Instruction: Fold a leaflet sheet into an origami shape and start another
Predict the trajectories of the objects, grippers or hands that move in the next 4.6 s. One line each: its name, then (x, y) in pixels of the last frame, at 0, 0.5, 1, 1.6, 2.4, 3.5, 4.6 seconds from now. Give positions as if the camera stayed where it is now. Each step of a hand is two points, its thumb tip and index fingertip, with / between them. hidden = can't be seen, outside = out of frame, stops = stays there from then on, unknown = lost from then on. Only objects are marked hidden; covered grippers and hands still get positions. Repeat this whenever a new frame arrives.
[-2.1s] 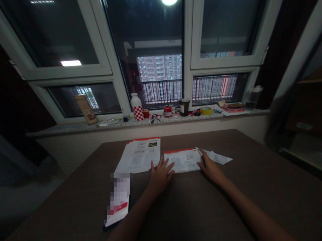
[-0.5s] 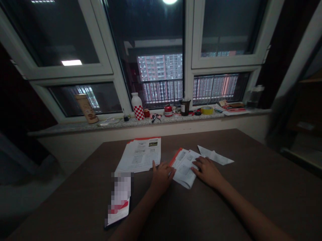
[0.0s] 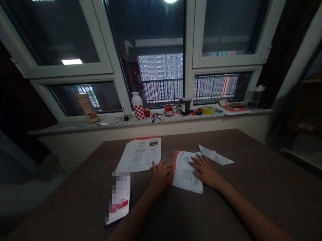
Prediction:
right hand: (195, 173)/(189, 163) (193, 177)/(185, 165) (191, 177)/(184, 165) stops

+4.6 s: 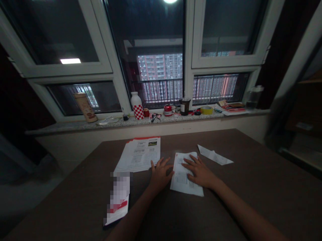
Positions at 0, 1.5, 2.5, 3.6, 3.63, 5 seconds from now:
folded white leaflet sheet with red edge: (187, 173) (186, 173) (187, 173) (189, 180) stops
left hand: (172, 173)/(174, 168) (171, 172)/(174, 167) (178, 165)/(179, 162) (176, 166)/(177, 160) (176, 166)/(177, 160) (173, 163)/(174, 161)

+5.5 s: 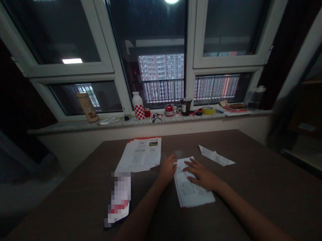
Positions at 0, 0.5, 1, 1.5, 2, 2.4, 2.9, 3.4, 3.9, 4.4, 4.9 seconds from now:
folded white leaflet sheet with red edge: (191, 181) (189, 177) (188, 175) (186, 173) (187, 173) (186, 173) (186, 173) (187, 173) (185, 175) stops
left hand: (175, 165)/(178, 163) (179, 168)/(180, 161) (178, 165)/(180, 161) (181, 166)/(181, 161) (182, 167)/(182, 162) (182, 167)/(181, 161) (182, 167)/(181, 161) (182, 167)/(181, 161) (180, 168)/(180, 162) (184, 171)/(184, 165) (185, 172)/(187, 163)
right hand: (189, 180)/(184, 172) (188, 175)/(184, 168) (191, 171)/(189, 168) (198, 165)/(191, 166) (201, 175)/(191, 166) (203, 182)/(192, 167) (205, 191)/(193, 167) (207, 195)/(193, 167) (202, 182)/(193, 169) (196, 172)/(194, 173) (195, 166)/(192, 164)

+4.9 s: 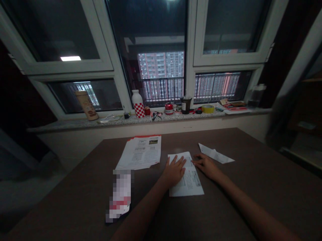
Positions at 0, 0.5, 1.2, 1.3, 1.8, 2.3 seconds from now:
folded white leaflet sheet with red edge: (183, 174) (183, 175) (182, 182) stops

